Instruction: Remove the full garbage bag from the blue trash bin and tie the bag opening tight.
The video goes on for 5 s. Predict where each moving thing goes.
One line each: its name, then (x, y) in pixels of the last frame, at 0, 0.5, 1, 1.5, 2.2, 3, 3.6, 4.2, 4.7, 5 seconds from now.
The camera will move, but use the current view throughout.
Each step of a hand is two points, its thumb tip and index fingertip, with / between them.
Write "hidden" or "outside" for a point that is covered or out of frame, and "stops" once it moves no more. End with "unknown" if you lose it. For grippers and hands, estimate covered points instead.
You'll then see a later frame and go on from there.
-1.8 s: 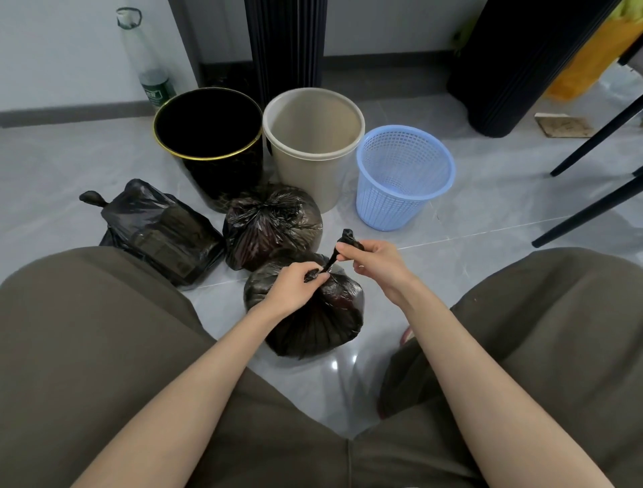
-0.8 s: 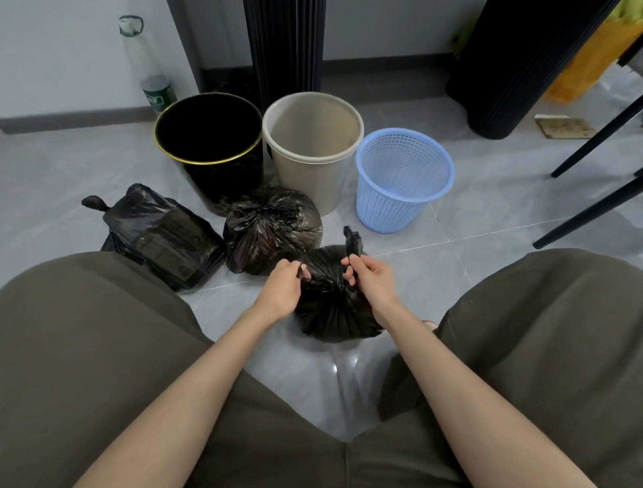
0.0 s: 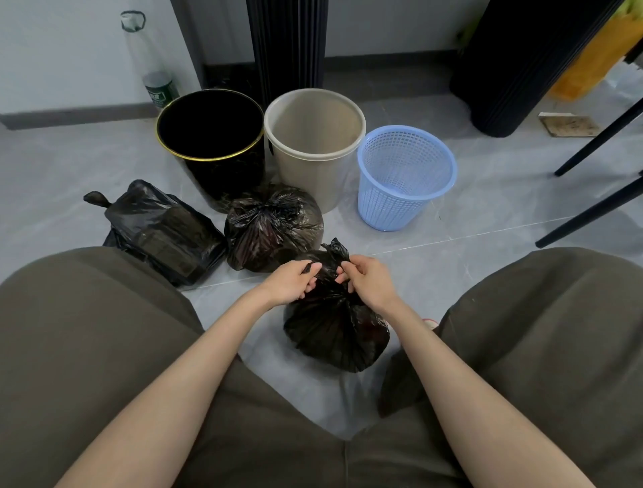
small black garbage bag: (336, 316) (327, 319) (328, 313) (331, 310) (328, 301) (320, 304) (336, 291) (314, 316) (324, 290) (321, 313)
left hand: (320, 260)/(313, 279) (326, 253)/(317, 276) (330, 259)/(318, 267) (322, 267)/(320, 267) (307, 277)/(316, 281) (313, 274)/(302, 288) (312, 276)/(302, 275) (323, 250)/(332, 255) (325, 272)/(324, 268) (318, 290)/(317, 287)
right hand: (343, 262)/(340, 276) (332, 284)/(327, 298) (320, 278)/(340, 294) (327, 264)/(338, 287) (331, 273)/(331, 277) (331, 271)/(328, 274) (357, 281)/(336, 283) (352, 267)/(340, 263) (333, 271)/(336, 265) (328, 289)/(332, 283)

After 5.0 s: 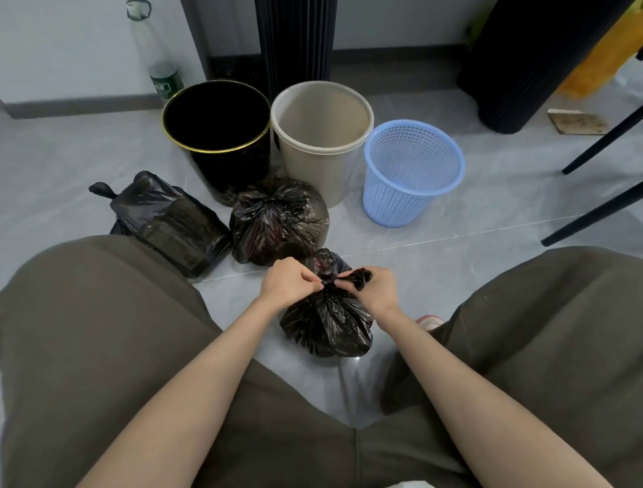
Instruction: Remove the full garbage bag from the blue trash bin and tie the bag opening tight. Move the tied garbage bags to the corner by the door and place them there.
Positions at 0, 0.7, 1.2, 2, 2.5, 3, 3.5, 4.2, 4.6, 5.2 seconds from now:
small black garbage bag: (328, 307) (322, 304) (323, 305) (327, 305) (368, 259) (367, 206) (367, 213) stops
left hand: (324, 285)/(323, 281) (293, 289)/(299, 297) (301, 289)/(306, 290) (304, 290)/(306, 283) (330, 239)/(337, 224) (345, 204)/(350, 193) (335, 197)/(340, 185) (195, 76)/(203, 54) (49, 24)/outside (80, 143)/(88, 137)
right hand: (335, 284)/(338, 278) (346, 286)/(348, 282) (353, 276)/(361, 271) (333, 297)/(336, 290) (387, 230)/(390, 228) (387, 191)/(390, 189) (372, 197)/(373, 188) (272, 87)/(262, 70) (175, 52)/(161, 36) (169, 131)/(164, 131)

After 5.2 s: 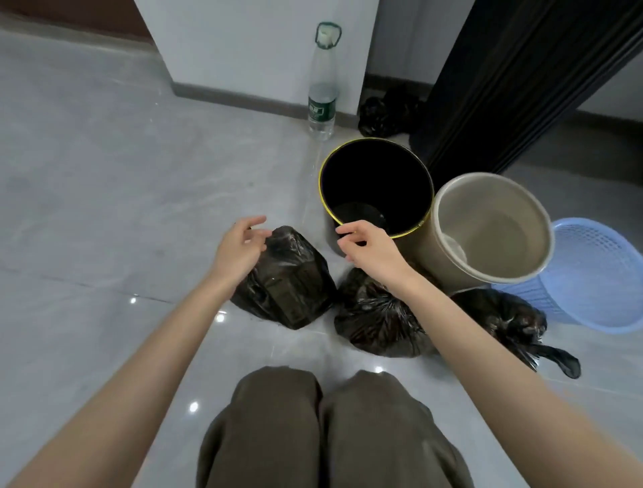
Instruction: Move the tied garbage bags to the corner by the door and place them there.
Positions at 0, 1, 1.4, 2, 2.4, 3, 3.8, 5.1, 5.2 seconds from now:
round black garbage bag: (382, 314) (382, 314) (382, 314) (382, 314) (389, 307) (389, 317) (314, 330) outside outside
boxy black garbage bag: (285, 279) (285, 279) (285, 279) (285, 279) (290, 274) (287, 283) (190, 231) outside outside
left hand: (260, 231)/(266, 217) (162, 176)/(187, 177) (215, 202)/(237, 197) (246, 240)/(264, 234) (271, 243)/(286, 239) (279, 254)/(289, 255) (184, 198)/(203, 198) outside outside
right hand: (344, 240)/(336, 231) (317, 203)/(315, 198) (311, 234)/(330, 223) (347, 282)/(365, 270) (374, 295)/(395, 284) (377, 310)/(387, 309) (325, 316)/(331, 322) outside outside

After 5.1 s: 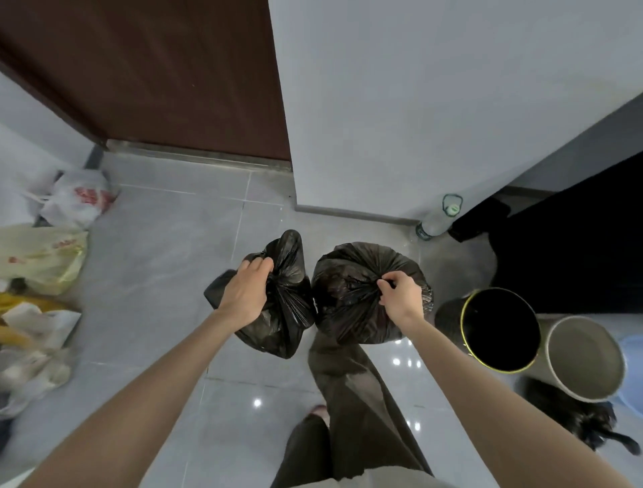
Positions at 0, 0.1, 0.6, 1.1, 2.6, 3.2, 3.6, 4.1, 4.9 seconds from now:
round black garbage bag: (368, 293) (364, 276) (351, 243) (347, 241) (338, 239) stops
boxy black garbage bag: (269, 297) (270, 279) (277, 233) (287, 230) (280, 235) stops
left hand: (255, 279)/(269, 271) (257, 260)/(270, 252) (272, 217)/(281, 210) (284, 219)/(293, 213) (277, 172)/(287, 164) (318, 255)/(337, 240) (451, 463)/(474, 436) outside outside
right hand: (380, 280)/(381, 278) (373, 262)/(374, 261) (354, 223)/(355, 224) (346, 226)/(347, 227) (360, 199)/(349, 187) (414, 342)/(411, 312) outside outside outside

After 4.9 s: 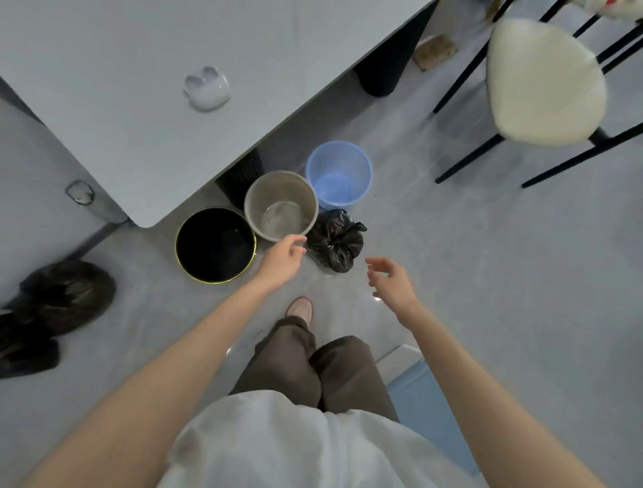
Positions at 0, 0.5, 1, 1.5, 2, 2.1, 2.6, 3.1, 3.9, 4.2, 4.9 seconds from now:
small black garbage bag: (336, 240) (336, 240) (336, 240) (332, 237) (336, 247) (339, 252) (313, 283) (186, 385) outside outside (86, 259)
left hand: (297, 248)/(305, 240) (316, 235)/(318, 230) (329, 255)/(325, 250) (343, 256)/(323, 240) (344, 264)/(323, 244) (348, 266)/(324, 245) (337, 333)/(296, 309) (203, 439)/(146, 424) outside outside (69, 277)/(59, 254)
right hand: (371, 273)/(363, 263) (373, 229)/(365, 225) (356, 243)/(348, 237) (339, 244)/(329, 236) (342, 241)/(334, 240) (343, 244)/(335, 243) (322, 288)/(309, 286) (172, 395)/(160, 389) outside outside (90, 252)/(95, 251)

